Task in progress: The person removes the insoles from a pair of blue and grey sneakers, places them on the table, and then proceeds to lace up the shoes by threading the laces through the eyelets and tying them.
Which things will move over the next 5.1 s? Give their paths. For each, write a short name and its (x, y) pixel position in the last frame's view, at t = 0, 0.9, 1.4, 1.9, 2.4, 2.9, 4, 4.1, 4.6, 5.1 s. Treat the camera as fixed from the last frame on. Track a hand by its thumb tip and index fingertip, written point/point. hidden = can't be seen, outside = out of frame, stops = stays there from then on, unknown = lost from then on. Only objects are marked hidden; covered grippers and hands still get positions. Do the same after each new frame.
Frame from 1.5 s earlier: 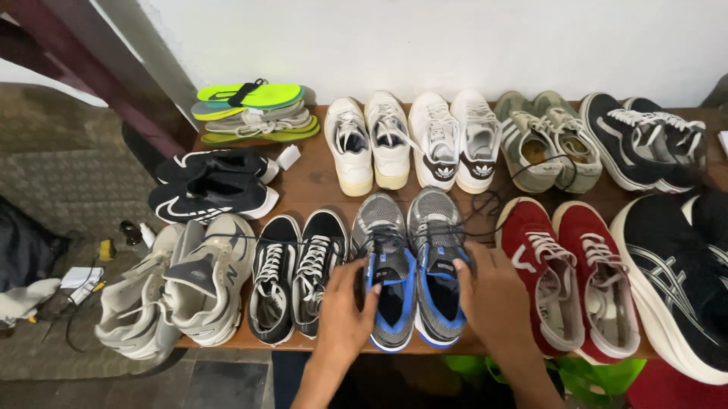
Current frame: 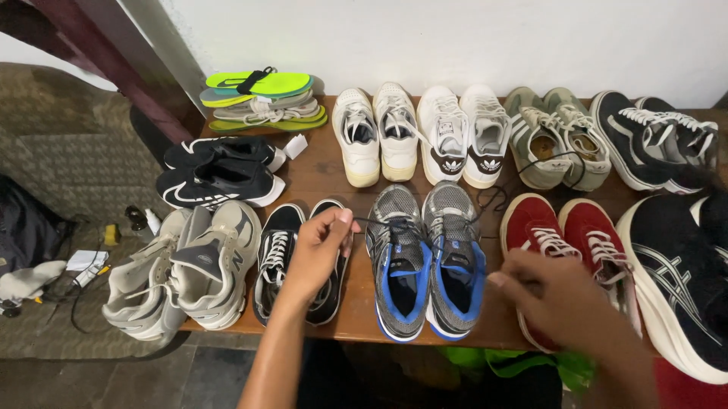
black shoelace: (395, 229) (413, 221) (418, 222) (391, 222) (387, 224) (389, 225) (397, 223) (406, 223) (436, 220) (452, 224)
left hand: (346, 213)/(360, 231) (366, 244)/(375, 250) (384, 242)/(388, 240) (375, 227)/(375, 227) (374, 229)/(373, 228) (385, 233)/(380, 231) (388, 242)/(379, 238) (387, 239)/(378, 236) (384, 240)/(385, 232) (384, 237)/(385, 230)
right hand: (497, 277)/(504, 288) (475, 191)/(471, 213) (472, 169)/(469, 168) (407, 227)/(408, 226) (400, 236)/(397, 237) (397, 238)/(392, 238) (425, 231)/(426, 232) (456, 219)/(456, 223) (672, 182)/(664, 190) (727, 210)/(712, 187)

